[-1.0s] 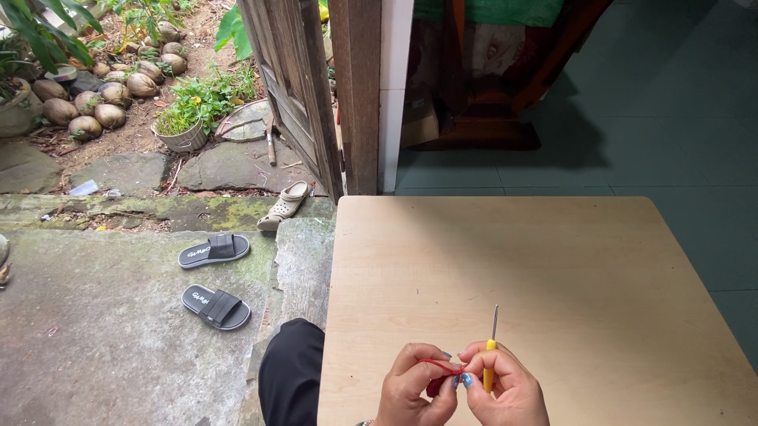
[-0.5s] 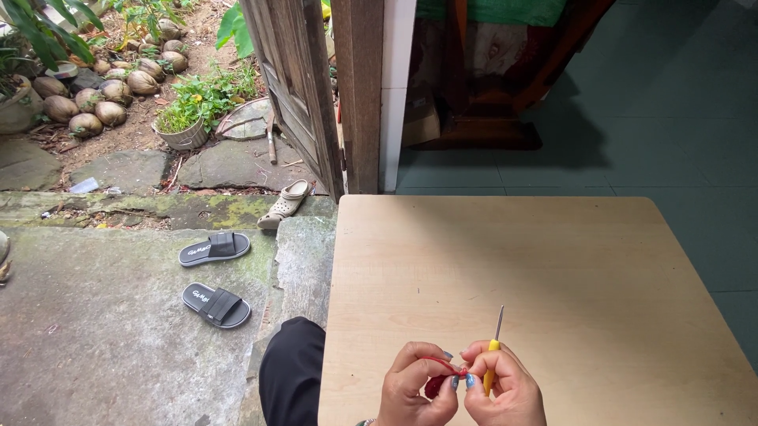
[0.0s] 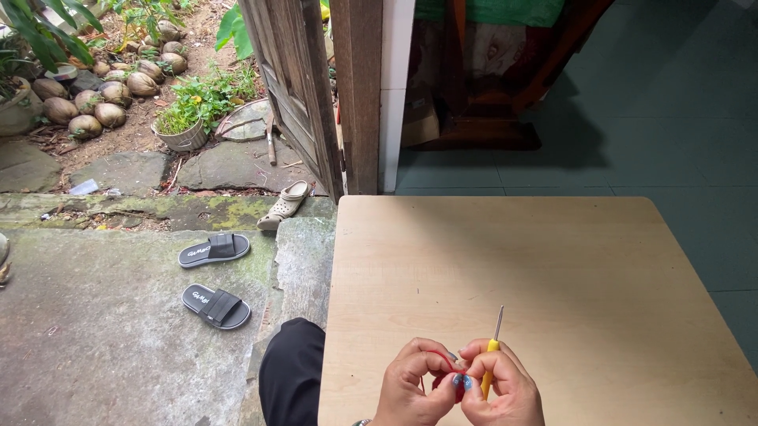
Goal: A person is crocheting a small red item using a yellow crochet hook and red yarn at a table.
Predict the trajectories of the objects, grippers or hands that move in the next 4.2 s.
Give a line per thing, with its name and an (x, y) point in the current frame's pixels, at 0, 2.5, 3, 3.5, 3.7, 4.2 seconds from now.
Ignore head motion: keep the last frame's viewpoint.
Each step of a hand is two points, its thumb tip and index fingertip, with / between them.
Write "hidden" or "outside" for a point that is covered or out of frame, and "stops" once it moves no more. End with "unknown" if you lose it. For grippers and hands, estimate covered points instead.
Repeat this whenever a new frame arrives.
yellow crochet hook: (491, 351) (486, 395) (486, 399) (493, 408) (493, 397) (498, 385)
small red crochet piece with yarn: (448, 385) (452, 382) (458, 386) (462, 388) (471, 392) (470, 378)
left hand: (457, 377)/(455, 376) (465, 388)/(468, 361) (472, 393)/(474, 359) (470, 395)/(470, 349) (481, 397)/(477, 357) (473, 396)/(475, 355)
right hand: (474, 384)/(473, 386) (486, 403)/(481, 374) (493, 418)/(488, 397) (488, 423)/(480, 386) (483, 381)/(467, 393) (480, 368)/(474, 353)

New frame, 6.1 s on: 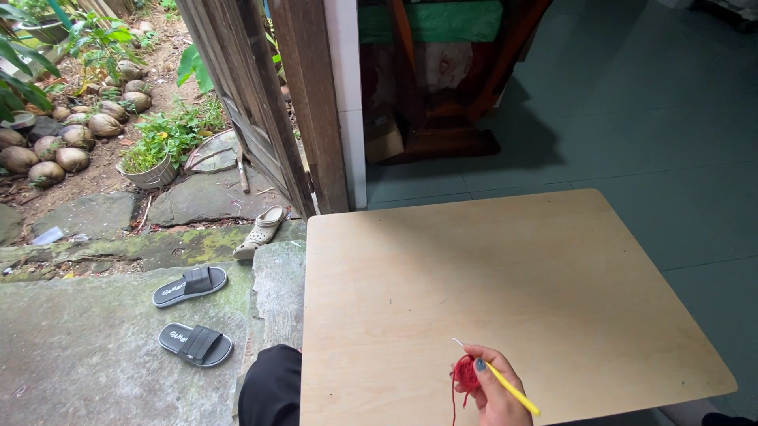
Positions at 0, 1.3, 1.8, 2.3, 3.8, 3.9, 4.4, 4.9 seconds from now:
yellow crochet hook: (497, 376) (463, 346) (455, 342) (465, 337) (477, 395) (474, 390) (482, 385) (488, 381)
small red crochet piece with yarn: (467, 373) (439, 349) (431, 347) (439, 339) (440, 382) stops
right hand: (477, 361)/(468, 348) (449, 339)/(439, 330) (440, 339)/(431, 329) (458, 327)/(442, 321) (474, 387)/(450, 361) (470, 385)/(451, 364) (475, 379)/(468, 366) (482, 377)/(476, 363)

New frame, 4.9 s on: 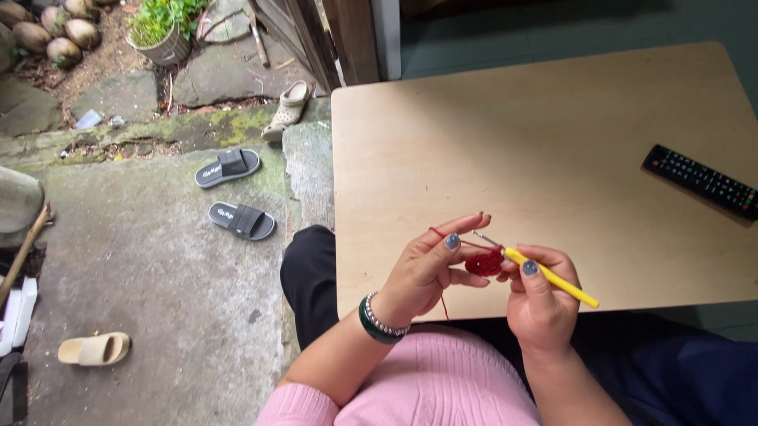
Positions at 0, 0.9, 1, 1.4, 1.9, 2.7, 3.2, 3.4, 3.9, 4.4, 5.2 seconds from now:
yellow crochet hook: (535, 269) (548, 264) (554, 267) (562, 274) (551, 274) (576, 246) (562, 252) (558, 267) (555, 271) (553, 267) (525, 280)
small red crochet piece with yarn: (483, 263) (484, 247) (489, 246) (502, 251) (494, 256) (523, 228) (496, 243) (493, 253) (491, 258) (495, 259) (482, 258)
left hand: (457, 240)/(480, 218) (459, 252)/(458, 207) (467, 261)/(461, 211) (490, 298)/(465, 290) (349, 228)/(407, 243) (396, 288)/(436, 209) (451, 294)/(521, 291) (427, 264)/(494, 224) (421, 257)/(501, 238) (416, 271)/(459, 199) (477, 257)/(434, 193)
right hand: (529, 264)/(523, 250) (548, 261)/(544, 243) (552, 263)/(549, 245) (566, 271)/(562, 253) (553, 271)/(549, 250) (571, 242)/(567, 227) (557, 253)/(547, 235) (558, 264)/(549, 243) (559, 270)/(547, 250) (554, 268)/(544, 248) (523, 279)/(512, 262)

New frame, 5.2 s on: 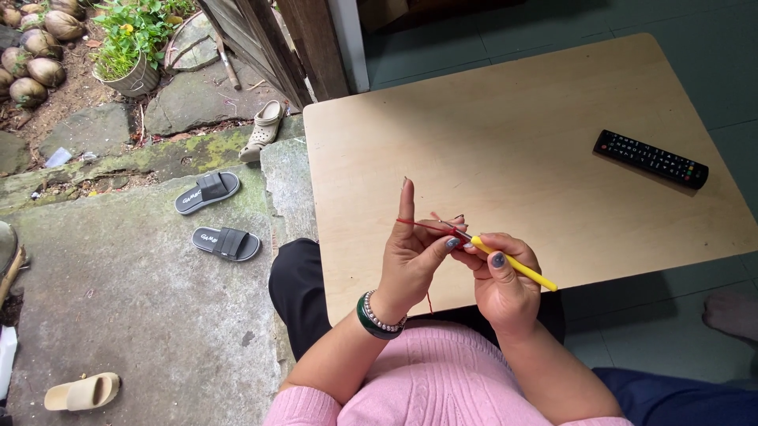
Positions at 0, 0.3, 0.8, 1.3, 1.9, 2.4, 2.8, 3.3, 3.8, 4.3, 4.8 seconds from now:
yellow crochet hook: (500, 257) (496, 255) (497, 262) (496, 259) (499, 265) (500, 255) (499, 250) (500, 247) (500, 248) (503, 252) (505, 273)
small red crochet piece with yarn: (457, 240) (456, 248) (459, 253) (458, 254) (459, 258) (461, 252) (462, 250) (463, 255) stops
left hand: (452, 240)/(406, 184) (463, 251)/(420, 186) (464, 254)/(428, 181) (467, 259)/(430, 181) (470, 260)/(429, 182) (464, 256)/(414, 179) (460, 254)/(415, 181) (461, 259)/(420, 181) (458, 260)/(428, 186) (463, 262)/(436, 186) (465, 264)/(443, 192)
right hand: (498, 255)/(486, 241) (492, 255)/(483, 241) (489, 262)/(486, 243) (481, 253)/(480, 240) (478, 255)/(479, 239) (486, 253)/(485, 233) (486, 248)/(487, 230) (492, 245)/(488, 229) (494, 246)/(490, 230) (495, 250)/(491, 236) (484, 260)/(478, 250)

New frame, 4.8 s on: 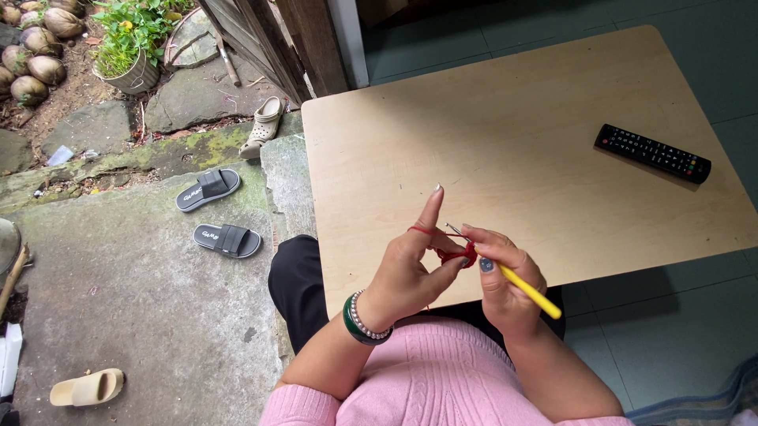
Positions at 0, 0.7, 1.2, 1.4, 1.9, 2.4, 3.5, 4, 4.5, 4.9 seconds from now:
yellow crochet hook: (503, 270) (518, 263) (525, 257) (527, 258) (495, 285) (473, 296) (528, 295) (511, 253) (500, 254) (496, 249)
small red crochet piece with yarn: (458, 254) (459, 267) (442, 262) (443, 256) (436, 241) (442, 268) (440, 261) (444, 247) (455, 258) (449, 254)
left hand: (463, 261)/(441, 189) (458, 269)/(451, 202) (444, 269)/(455, 209) (441, 261)/(452, 203) (438, 247)/(439, 190) (448, 270)/(459, 203) (433, 268)/(456, 204) (450, 262)/(454, 199) (473, 271)/(466, 217) (464, 261)/(454, 210)
right hand: (482, 256)/(477, 247) (512, 264)/(500, 258) (509, 267)/(491, 267) (502, 266)/(484, 266) (471, 276)/(458, 265) (464, 288)/(448, 287) (506, 295)/(493, 287) (502, 252)/(488, 244) (500, 247)/(483, 244) (491, 242)/(478, 236)

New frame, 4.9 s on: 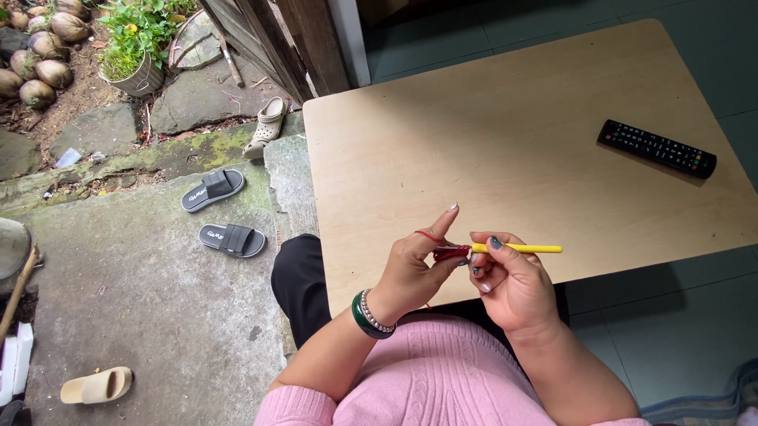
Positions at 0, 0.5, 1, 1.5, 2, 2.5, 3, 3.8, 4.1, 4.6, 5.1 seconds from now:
yellow crochet hook: (497, 248) (491, 248) (488, 246) (486, 250) (523, 268) (535, 279) (522, 263) (507, 251) (498, 255) (533, 276) (531, 300)
small red crochet piece with yarn: (450, 253) (449, 251) (443, 248) (454, 249) (458, 272) (451, 282) (443, 270) (451, 250) (454, 252) (448, 275) (442, 286)
left hand: (465, 260)/(455, 210) (457, 257)/(453, 215) (456, 256)/(452, 212) (458, 252)/(439, 206) (466, 280)/(452, 209) (459, 294)/(458, 223) (452, 278)/(458, 222) (461, 258)/(455, 211) (462, 258)/(447, 210) (458, 285)/(456, 220) (453, 301)/(464, 233)
right hand: (492, 241)/(479, 235) (486, 240)/(473, 234) (480, 239)/(469, 232) (488, 243)/(474, 236) (501, 273)/(489, 263) (511, 284)/(499, 279) (512, 264)/(495, 264) (499, 242)/(488, 236) (500, 249)/(487, 240) (511, 279)/(502, 270) (506, 305)/(497, 300)

